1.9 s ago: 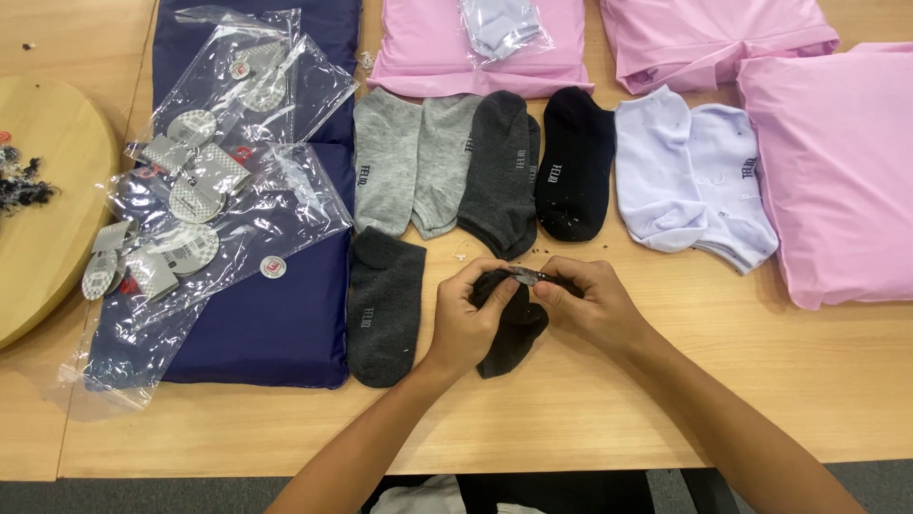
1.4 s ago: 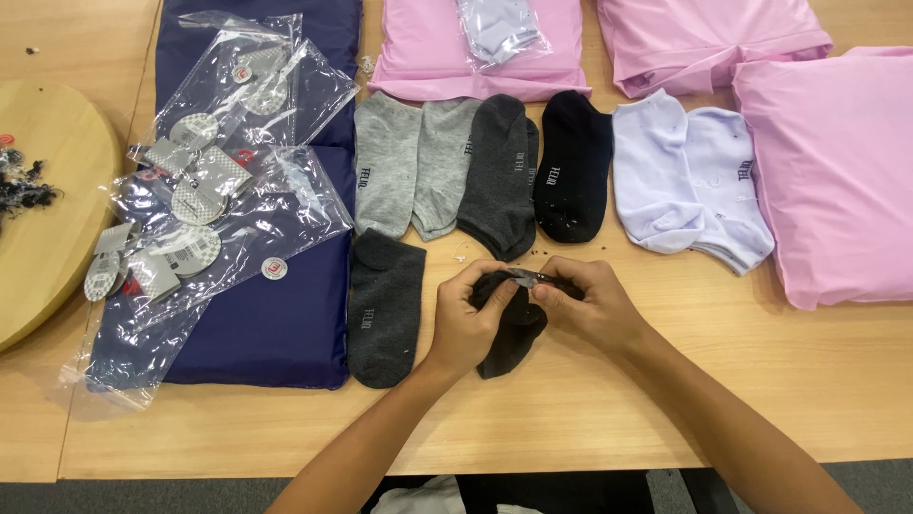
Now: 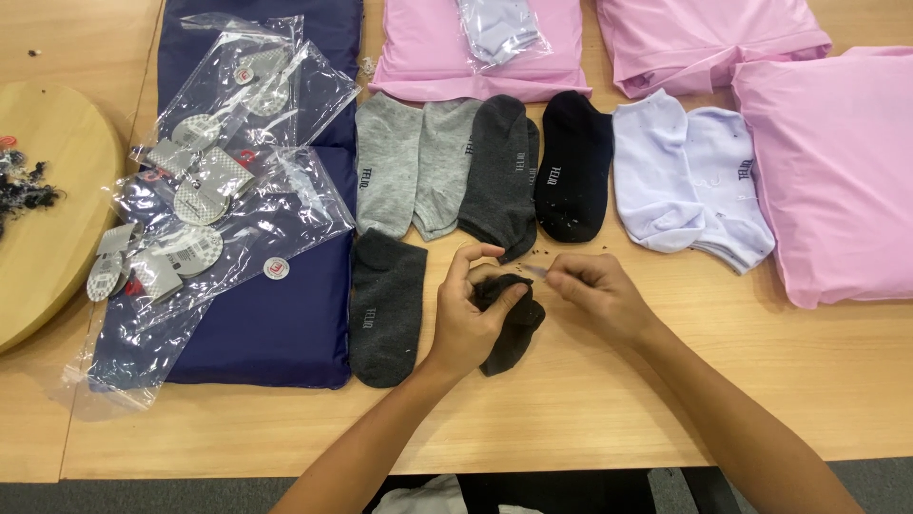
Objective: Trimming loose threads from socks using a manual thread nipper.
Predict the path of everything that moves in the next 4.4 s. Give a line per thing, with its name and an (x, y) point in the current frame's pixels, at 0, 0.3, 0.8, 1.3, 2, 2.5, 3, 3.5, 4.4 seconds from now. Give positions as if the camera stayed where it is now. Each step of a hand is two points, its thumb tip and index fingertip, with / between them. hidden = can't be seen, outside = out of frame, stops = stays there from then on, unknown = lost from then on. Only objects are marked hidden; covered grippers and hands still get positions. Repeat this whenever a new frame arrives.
right hand: (546, 274)/(552, 297) (547, 273)/(550, 296) (546, 272)/(548, 295) (542, 276)/(548, 301) (535, 281)/(543, 304) (538, 282)/(547, 307) (540, 277)/(546, 301) (536, 279)/(541, 304) (531, 287)/(530, 281)

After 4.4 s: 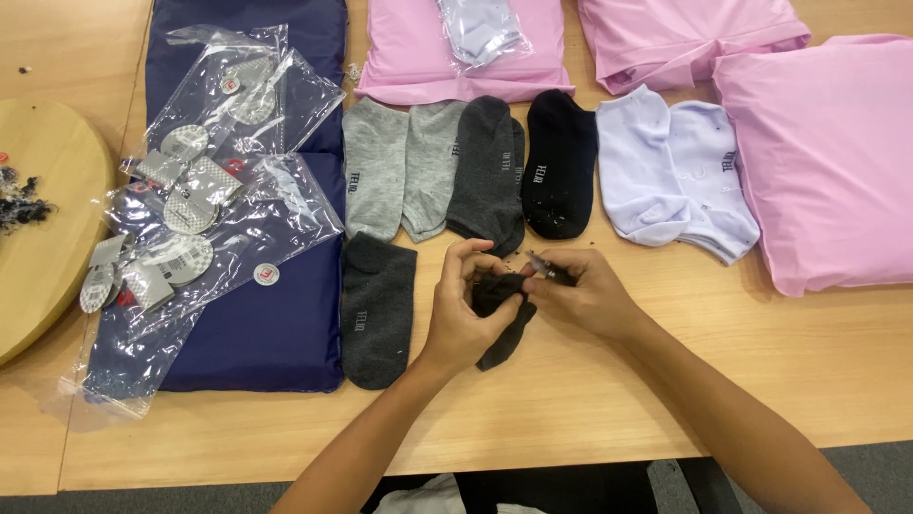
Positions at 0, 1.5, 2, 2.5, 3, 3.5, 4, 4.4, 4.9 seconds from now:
metal thread nipper: (548, 270) (525, 275) (527, 279) (527, 275) (536, 268) (553, 264) (555, 264) (537, 279) (537, 280)
left hand: (519, 297)/(492, 245) (511, 293)/(512, 281) (514, 296)/(514, 284) (515, 298)/(515, 286) (516, 300)/(515, 286) (515, 288)/(506, 258) (515, 290)/(517, 275) (506, 296)/(516, 284) (507, 298)/(517, 286)
right hand: (518, 285)/(517, 279) (526, 271)/(552, 300) (527, 276)/(553, 302) (527, 276)/(550, 300) (528, 276)/(543, 288) (525, 274)/(523, 283) (534, 271)/(529, 269) (530, 284)/(550, 294) (529, 286)/(552, 289)

